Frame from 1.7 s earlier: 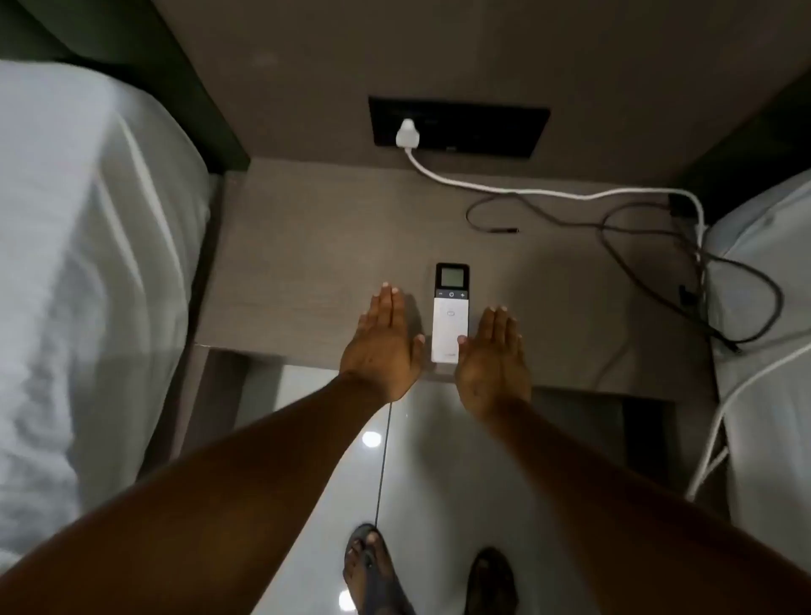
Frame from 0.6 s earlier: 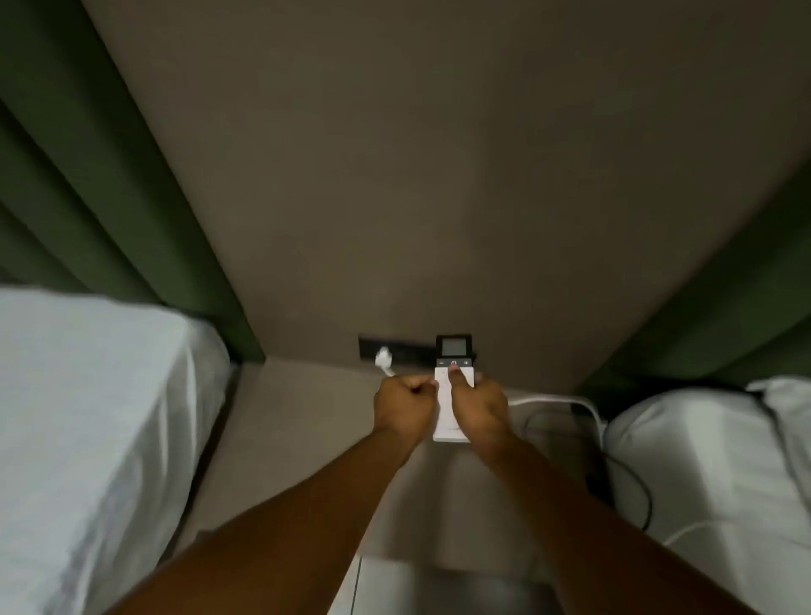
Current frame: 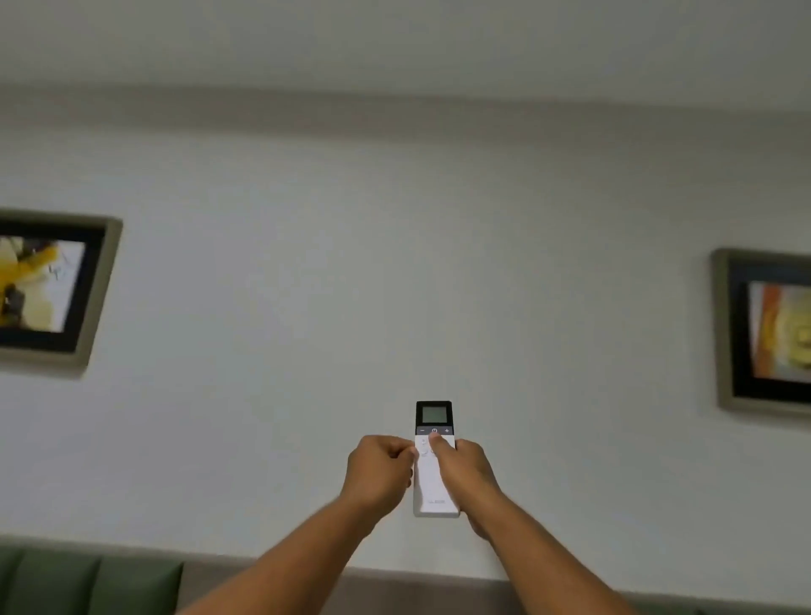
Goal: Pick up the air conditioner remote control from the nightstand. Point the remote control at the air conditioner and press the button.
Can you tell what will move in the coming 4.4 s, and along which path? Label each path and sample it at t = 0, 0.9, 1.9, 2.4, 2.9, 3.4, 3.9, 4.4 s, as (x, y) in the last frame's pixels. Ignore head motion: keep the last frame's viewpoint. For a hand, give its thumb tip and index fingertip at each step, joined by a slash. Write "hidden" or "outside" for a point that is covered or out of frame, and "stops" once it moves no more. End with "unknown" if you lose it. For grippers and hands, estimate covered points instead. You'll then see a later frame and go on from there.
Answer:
white and black air conditioner remote: (436, 458) (459, 421) hidden hidden hidden hidden hidden hidden
left hand: (411, 445)/(430, 449) (420, 403)/(407, 369) unknown
right hand: (437, 435)/(431, 454) (458, 396)/(450, 416) unknown

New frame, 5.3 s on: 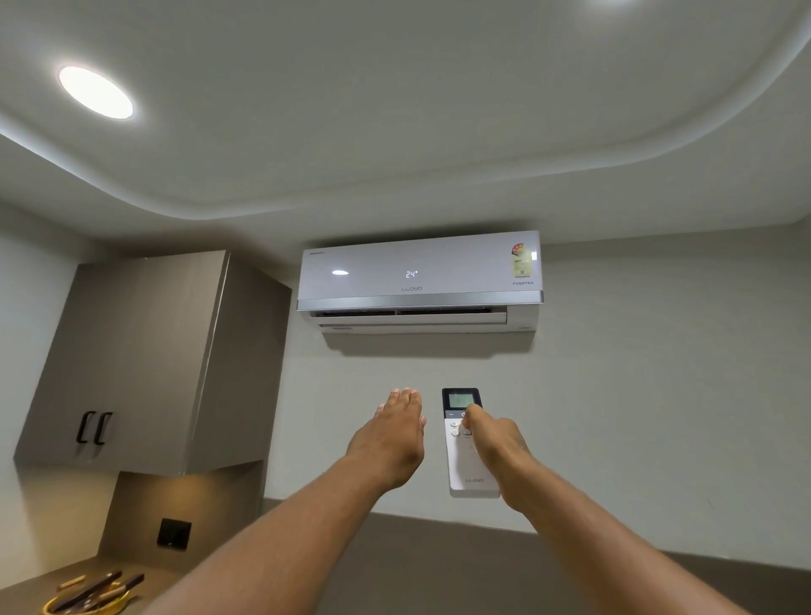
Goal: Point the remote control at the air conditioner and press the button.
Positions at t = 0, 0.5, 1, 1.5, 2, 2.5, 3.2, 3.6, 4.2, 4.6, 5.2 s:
white and black air conditioner remote: (468, 441) (464, 437) (467, 436) (465, 428) (466, 422) (462, 425) (459, 428) (462, 429) (456, 431) (456, 431) (471, 436)
left hand: (419, 417)/(414, 389) (419, 417)/(413, 387) (412, 415)/(408, 386) (411, 406)/(406, 378) (412, 403)/(407, 374) (409, 406)/(405, 378) (404, 407)/(400, 379) (407, 409)/(403, 381) (405, 408)/(401, 380) (402, 411)/(398, 383) (415, 420)/(410, 393)
right hand: (470, 420)/(461, 438) (468, 417)/(460, 434) (470, 419)/(462, 436) (467, 409)/(460, 426) (467, 403)/(462, 420) (464, 407)/(458, 424) (460, 411)/(455, 428) (463, 412)/(457, 428) (456, 419)/(451, 431) (457, 415)/(449, 428) (472, 423)/(465, 436)

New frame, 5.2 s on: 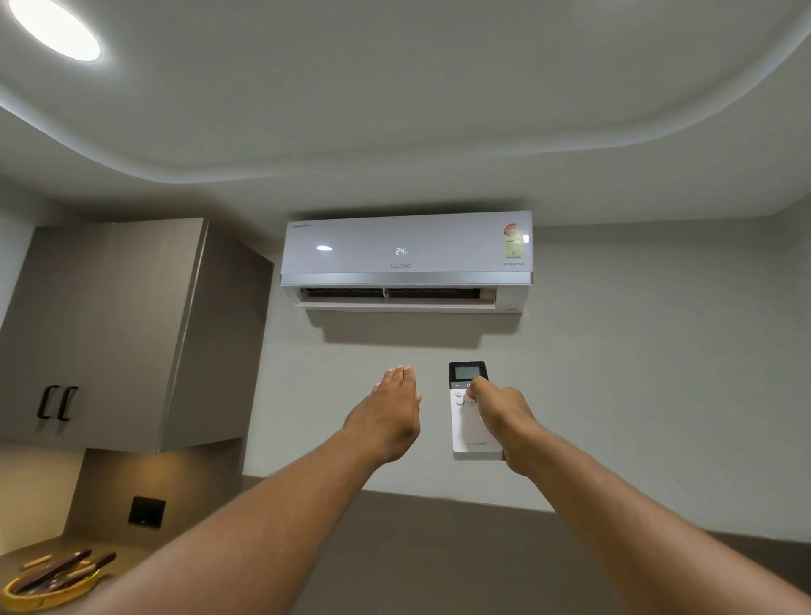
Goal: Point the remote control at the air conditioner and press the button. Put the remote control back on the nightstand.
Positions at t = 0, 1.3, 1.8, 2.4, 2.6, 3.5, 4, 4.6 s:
white and black air conditioner remote: (473, 410) outside hidden hidden hidden hidden hidden hidden
left hand: (414, 394)/(408, 366) outside unknown
right hand: (474, 396)/(467, 410) outside unknown

